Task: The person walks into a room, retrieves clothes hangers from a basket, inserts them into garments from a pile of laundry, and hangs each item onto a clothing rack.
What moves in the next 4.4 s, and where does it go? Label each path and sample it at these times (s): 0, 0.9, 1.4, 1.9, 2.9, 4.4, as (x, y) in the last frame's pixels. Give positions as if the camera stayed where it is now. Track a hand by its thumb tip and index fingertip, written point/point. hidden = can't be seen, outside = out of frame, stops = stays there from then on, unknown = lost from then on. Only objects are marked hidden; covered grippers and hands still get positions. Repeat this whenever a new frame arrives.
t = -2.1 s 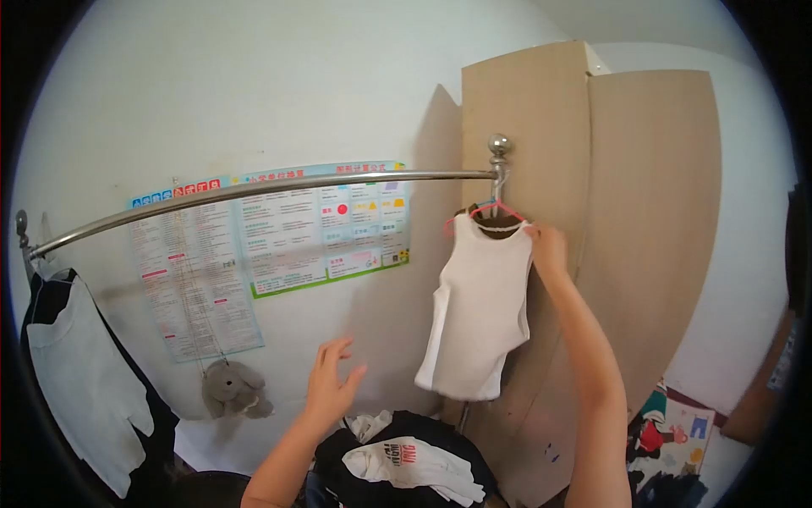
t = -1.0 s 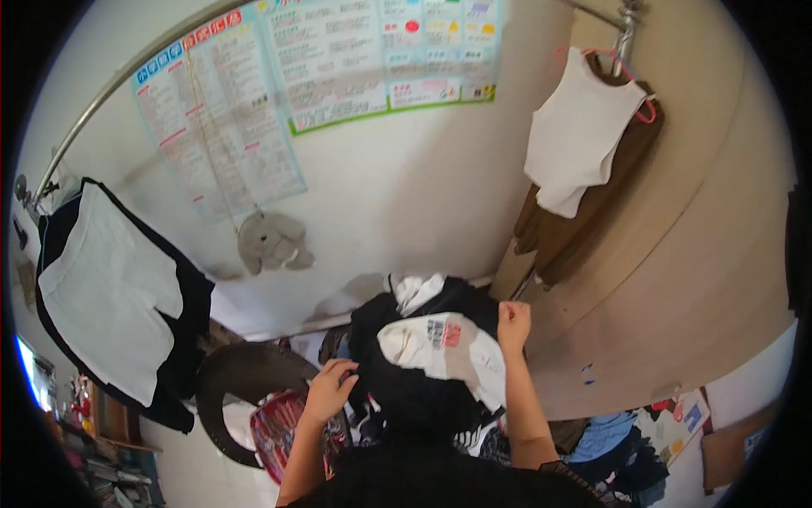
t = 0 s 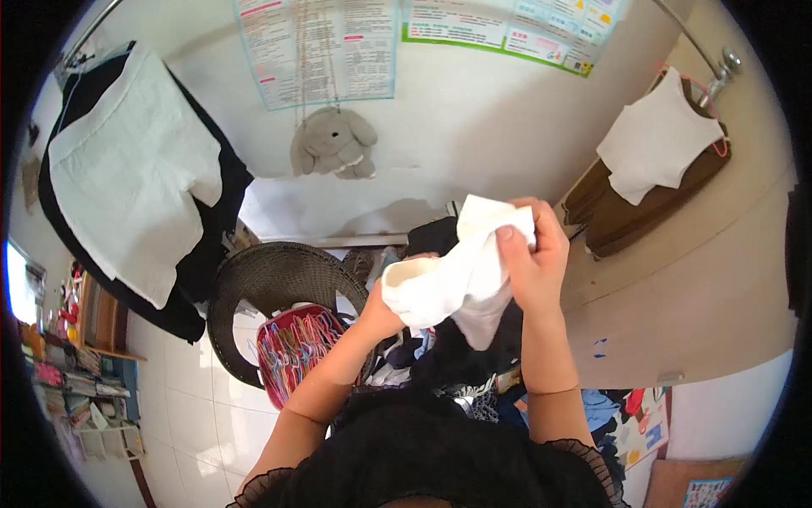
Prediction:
white printed long-sleeve shirt: (463, 269) (335, 352) (317, 375) (331, 372) (425, 291) (440, 286)
lavender-blue plastic hanger: hidden hidden hidden hidden (462, 296) (504, 325)
left hand: (432, 298)/(430, 264) (311, 360)/(316, 358) (281, 372)/(282, 368) (272, 363)/(274, 363) (435, 351)/(431, 338) (487, 265)/(478, 249)
right hand: (497, 227)/(506, 216) (320, 338)/(321, 338) (319, 378)/(318, 374) (335, 375)/(331, 369) (396, 353)/(413, 317) (515, 329)/(503, 327)

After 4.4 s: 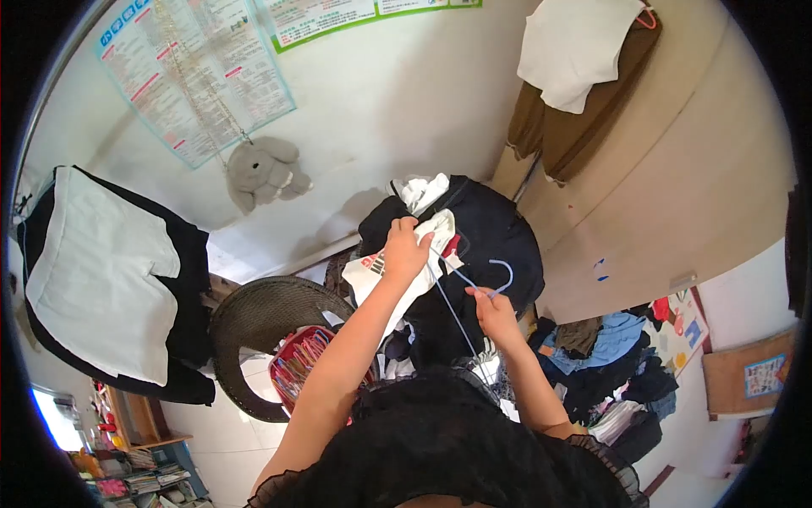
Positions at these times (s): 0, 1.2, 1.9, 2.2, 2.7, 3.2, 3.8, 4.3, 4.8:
white printed long-sleeve shirt: (400, 269) (391, 242) (380, 244) (414, 204) (429, 191) (430, 269) (477, 253) (543, 126) (584, 40)
lavender-blue plastic hanger: (467, 290) (440, 292) (428, 296) (466, 248) (485, 188) (479, 232) (538, 134) outside outside
left hand: (429, 234)/(415, 222) (392, 231)/(389, 230) (411, 253)/(412, 250) (401, 270)/(401, 254) (409, 303)/(391, 272) (331, 252)/(309, 224) (390, 212)/(378, 201) (396, 126)/(398, 123) (363, 209)/(369, 206)
right hand: (479, 291)/(468, 292) (444, 299)/(431, 294) (424, 277)/(412, 277) (469, 218)/(460, 226) (467, 164)/(456, 174) (457, 239)/(448, 229) (612, 172)/(604, 146) (698, 88)/(695, 88) outside

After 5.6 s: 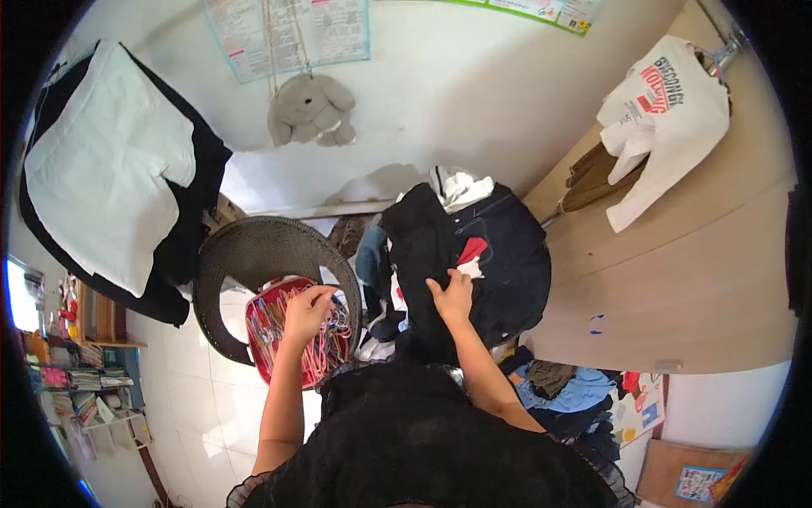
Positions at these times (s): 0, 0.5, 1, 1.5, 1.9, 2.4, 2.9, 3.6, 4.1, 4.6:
black trousers: (422, 260) (412, 274) (482, 276) (431, 263) (431, 263) (431, 263) (431, 263) (431, 263) (431, 263) (475, 263)
pink hanger with metal hook: hidden hidden hidden hidden (249, 342) (244, 346) (257, 349) (264, 327) (528, 299) (545, 292)
left hand: (328, 295)/(334, 292) (301, 340)/(300, 339) (269, 360)/(259, 355) (260, 343)/(264, 342) (257, 339)/(260, 335) (257, 350)/(261, 350) (269, 355)/(265, 354) (276, 345)/(277, 342) (374, 305)/(384, 278) (488, 263)/(505, 217)
right hand: (434, 279)/(450, 278) (439, 259)/(462, 246) (557, 174)/(570, 171) (446, 287)/(459, 276) (435, 315)/(443, 305) (411, 325)/(417, 319) (415, 343)/(421, 335) (353, 343)/(353, 324) (500, 309)/(497, 304) (488, 312)/(528, 286)

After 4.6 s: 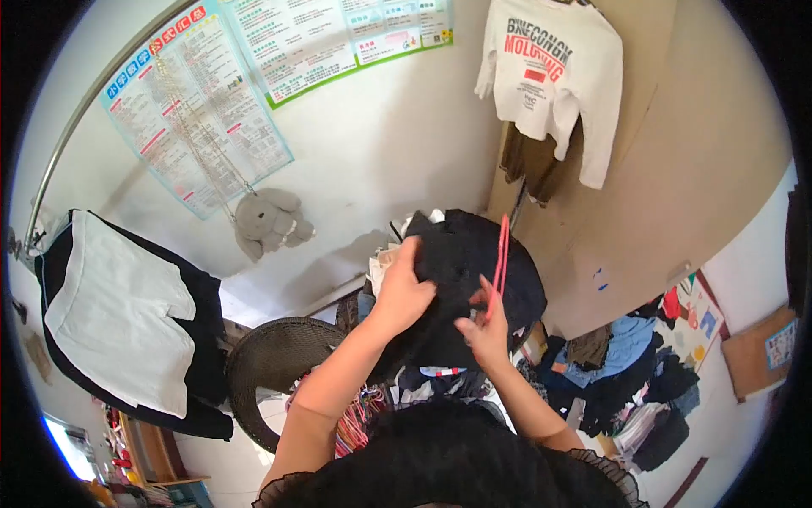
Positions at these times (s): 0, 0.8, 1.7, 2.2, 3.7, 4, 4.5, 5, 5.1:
black trousers: (434, 286) (447, 305) (513, 284) (518, 284) (551, 156) (554, 83) (542, 79) (537, 95) (537, 95)
pink hanger with metal hook: (499, 279) (497, 331) (549, 324) (540, 313) outside outside outside hidden hidden
left hand: (428, 281)/(424, 239) (467, 249)/(472, 237) (507, 296)/(515, 258) (491, 348)/(493, 313) (452, 170)/(444, 156) (399, 205)/(393, 193) (319, 345)/(316, 339) (318, 426)/(320, 427) (321, 439)/(323, 442)
right hand: (457, 319)/(483, 282) (508, 355)/(503, 331) (564, 310)/(563, 291) (568, 276)/(566, 259) (681, 40)/(687, 54) outside (579, 10)/(591, 17) (535, 207)/(539, 202) (514, 252)/(517, 246)

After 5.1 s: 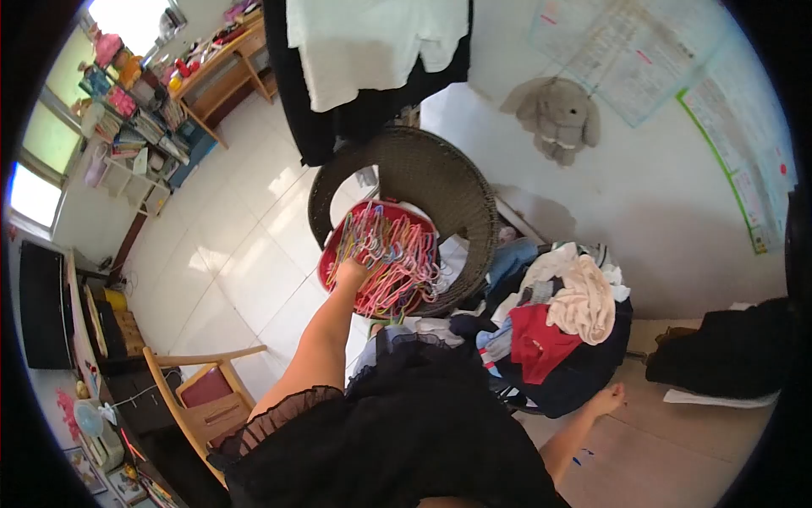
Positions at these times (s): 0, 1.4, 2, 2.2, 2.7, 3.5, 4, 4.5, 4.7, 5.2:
cream shorts: (582, 301) (582, 301) (582, 301) (585, 308) (604, 318) (697, 413) (663, 394) (653, 396) (633, 395) (612, 421)
lime green hanger: hidden (363, 216) (584, 376) (574, 411) (582, 423) (669, 433) (666, 452) (656, 417) (647, 414) (650, 413)
left hand: (361, 264)/(358, 266) (362, 243)/(363, 239) (560, 321)/(564, 319) (593, 278)/(587, 269) (633, 296)/(633, 287) (613, 350)/(624, 345) (638, 380)/(649, 370) (609, 393)/(622, 383) (602, 389)/(615, 377) (656, 380)/(684, 367)
right hand: (616, 385)/(620, 384) (483, 298)/(484, 292) (578, 377)/(577, 368) (568, 421)/(563, 412) (578, 436)/(570, 426) (683, 442)/(685, 427) (671, 467)/(681, 449) (682, 422)/(684, 414) (674, 414)/(674, 408) (649, 411)/(640, 403)

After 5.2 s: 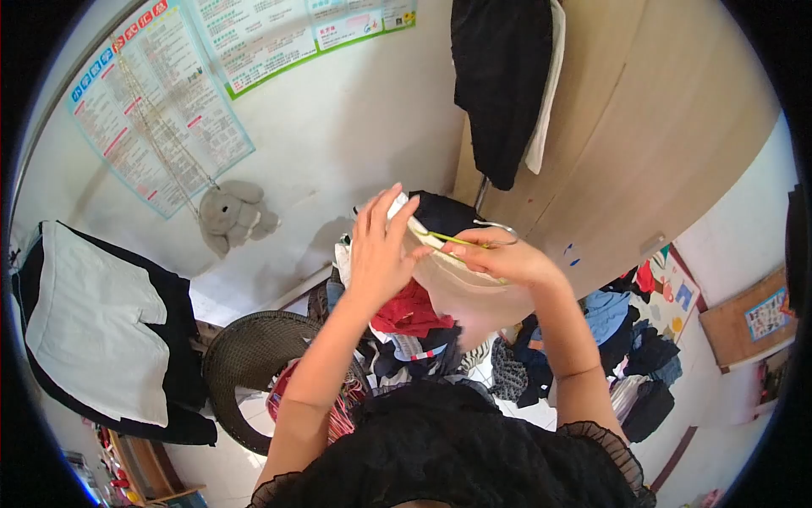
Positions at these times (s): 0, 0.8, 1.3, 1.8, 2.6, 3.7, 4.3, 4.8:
cream shorts: (467, 286) (468, 162) (497, 23) (486, 49) stops
lime green hanger: (463, 244) (505, 46) outside hidden hidden hidden hidden hidden
bright blue hanger: hidden hidden hidden hidden hidden (345, 330) (449, 315) (437, 285)
red underwear: (409, 311) (409, 311) (409, 311) (409, 311) (409, 311) (409, 311) (415, 300) (406, 285)
left hand: (419, 237)/(406, 204) (384, 198)/(377, 189) (350, 236)/(354, 231) (287, 361)/(290, 361) (299, 437)/(300, 437) (356, 377)/(355, 369) (410, 285)/(402, 271) (389, 284)/(395, 274)
right hand: (453, 251)/(448, 254) (560, 98)/(564, 101) outside (495, 89)/(494, 85) (355, 358)/(351, 354) (350, 338)/(349, 331) (457, 326)/(456, 327) (448, 297)/(438, 292)

